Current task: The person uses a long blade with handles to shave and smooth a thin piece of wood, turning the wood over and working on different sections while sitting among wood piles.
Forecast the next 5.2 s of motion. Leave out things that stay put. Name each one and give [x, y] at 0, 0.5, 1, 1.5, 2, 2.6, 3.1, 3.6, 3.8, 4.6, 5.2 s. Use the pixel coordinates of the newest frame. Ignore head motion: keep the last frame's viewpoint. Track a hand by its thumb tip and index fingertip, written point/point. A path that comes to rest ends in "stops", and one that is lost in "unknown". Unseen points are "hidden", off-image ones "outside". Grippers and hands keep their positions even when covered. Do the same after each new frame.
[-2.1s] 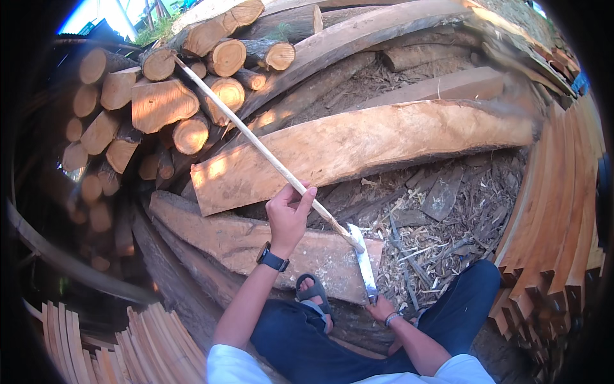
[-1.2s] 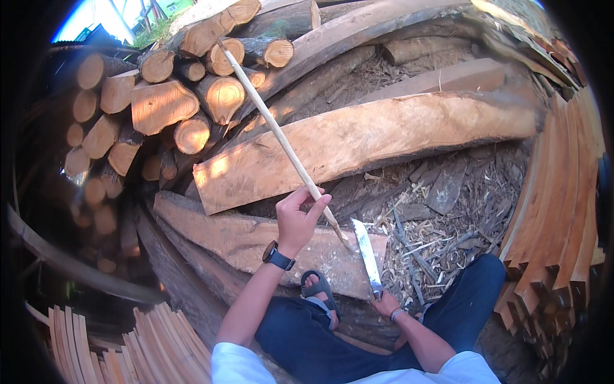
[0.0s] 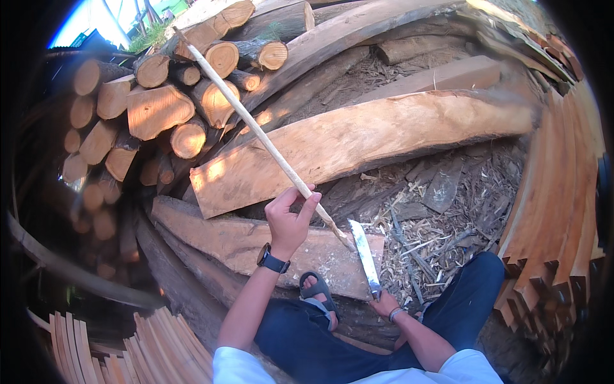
long peeled wooden stick: [267, 144] [268, 147] [278, 147] [281, 146] [260, 152] [253, 161] [248, 164] [248, 168] [249, 168] [231, 212] [230, 210]
left hand: [316, 192]/[310, 188] [310, 189]/[306, 184] [317, 188]/[314, 186] [326, 189]/[321, 184] [304, 183]/[300, 179] [287, 183]/[286, 182] [278, 180]/[279, 175] [276, 180]/[277, 174] [279, 180]/[280, 175] [229, 197]/[253, 204] [231, 196]/[252, 210]

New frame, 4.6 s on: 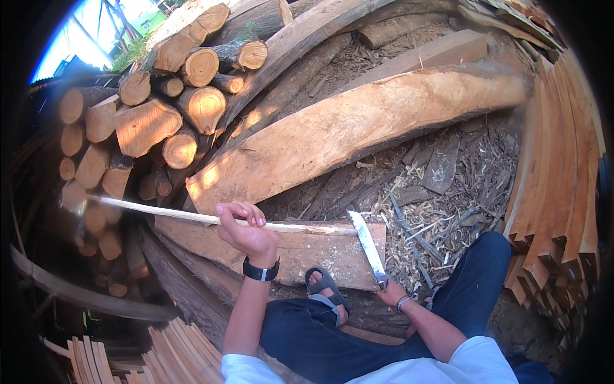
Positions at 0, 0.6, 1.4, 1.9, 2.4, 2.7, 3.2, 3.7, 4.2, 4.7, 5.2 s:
long peeled wooden stick: [219, 221] [218, 219] [218, 218] [216, 216] [218, 218] [219, 226] [213, 240] [213, 242] [212, 238] stops
long steel machete: [370, 252] [370, 252] [371, 251] [374, 251] [376, 251] [376, 251] [307, 235] [313, 239] [297, 235] [305, 235] [294, 230]
left hand: [215, 206]/[241, 211] [217, 205]/[241, 216] [219, 206]/[244, 210] [225, 210]/[242, 204] [225, 212]/[247, 206] [222, 218]/[246, 215] [215, 233]/[239, 228] [216, 234]/[236, 233] [212, 232]/[233, 229] [214, 237]/[238, 229] [218, 233]/[240, 228]
right hand: [378, 293]/[390, 285] [377, 293]/[390, 285] [377, 287]/[387, 286] [376, 284]/[379, 289] [377, 284]/[380, 288] [377, 283]/[383, 291] [341, 284]/[347, 292] [336, 286]/[340, 295] [325, 286]/[329, 293] [332, 283]/[333, 294] [326, 286]/[327, 295]

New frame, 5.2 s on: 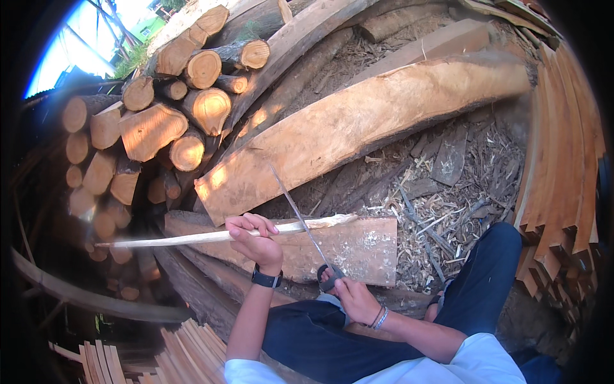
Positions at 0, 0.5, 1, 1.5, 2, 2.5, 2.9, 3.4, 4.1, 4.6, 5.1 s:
long steel machete: [305, 227] [298, 228] [302, 227] [310, 226] [314, 227] [317, 230] [304, 224] [300, 225] [329, 228] stops
right hand: [338, 282]/[340, 292] [339, 281]/[342, 291] [342, 279]/[344, 289] [346, 277]/[346, 287] [346, 277]/[347, 286] [346, 278]/[346, 286] [341, 279]/[341, 289] [340, 280]/[341, 287] [351, 273]/[348, 286] stops

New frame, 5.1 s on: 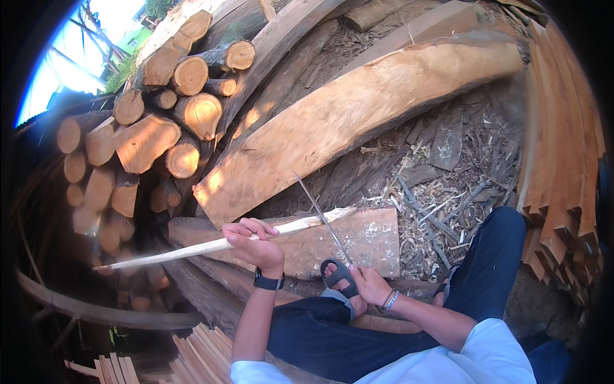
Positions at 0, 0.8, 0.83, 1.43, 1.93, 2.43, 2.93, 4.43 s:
long steel machete: [326, 223] [298, 227] [306, 225] [331, 224] [331, 223] [330, 221] [329, 220] [321, 221]
right hand: [350, 268]/[353, 283] [340, 270]/[348, 280] [343, 269]/[351, 278] [358, 263]/[363, 274] [356, 262]/[362, 271] [356, 262]/[362, 272] [352, 260]/[357, 274] [344, 259]/[351, 275]

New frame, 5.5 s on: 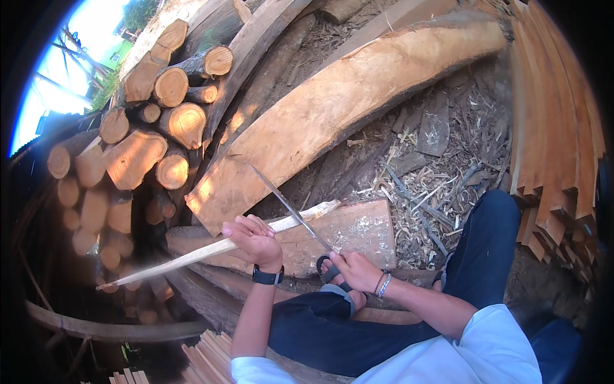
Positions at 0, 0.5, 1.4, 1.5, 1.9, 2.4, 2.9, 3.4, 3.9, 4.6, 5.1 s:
long steel machete: [298, 217] [279, 234] [295, 227] [281, 226] [293, 225] [291, 224] [288, 227] [307, 227] [323, 226] [301, 225] [327, 222]
left hand: [222, 229]/[249, 230] [197, 240]/[232, 243] [206, 234]/[236, 240] [208, 233]/[237, 241] [211, 235]/[242, 241] [214, 236]/[241, 240] [211, 235]/[241, 239] [212, 232]/[241, 239] [210, 235]/[241, 241] [215, 234]/[243, 241] [211, 230]/[242, 239]
right hand: [332, 253]/[341, 269] [325, 271]/[331, 279] [330, 266]/[337, 275] [330, 266]/[338, 273] [329, 265]/[337, 272] [334, 267]/[340, 274] [337, 267]/[344, 275] [347, 263]/[353, 273] [349, 260]/[355, 271] [335, 265]/[340, 275] [352, 261]/[358, 275]

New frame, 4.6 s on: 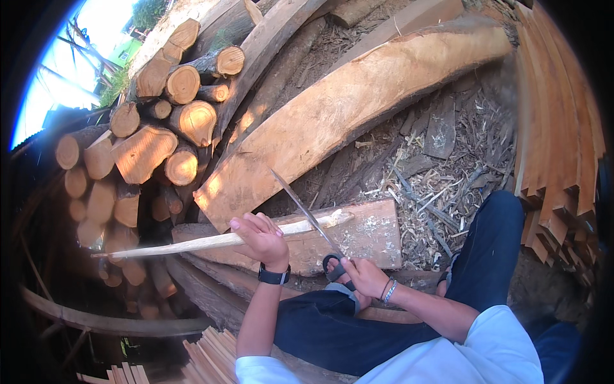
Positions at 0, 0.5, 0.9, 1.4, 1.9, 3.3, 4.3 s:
long steel machete: [312, 220] [337, 218] [323, 220] [315, 222] [306, 220] [319, 223] [330, 223]
left hand: [229, 221]/[256, 230] [226, 216]/[255, 227] [211, 224]/[245, 231] [211, 222]/[244, 231] [213, 219]/[245, 229] [217, 220]/[249, 232] [211, 223]/[245, 232]
right hand: [343, 259]/[348, 271] [360, 257]/[365, 272] [352, 256]/[356, 268] [345, 260]/[351, 271] [342, 259]/[346, 267] [349, 259]/[351, 269] [355, 255]/[358, 269]

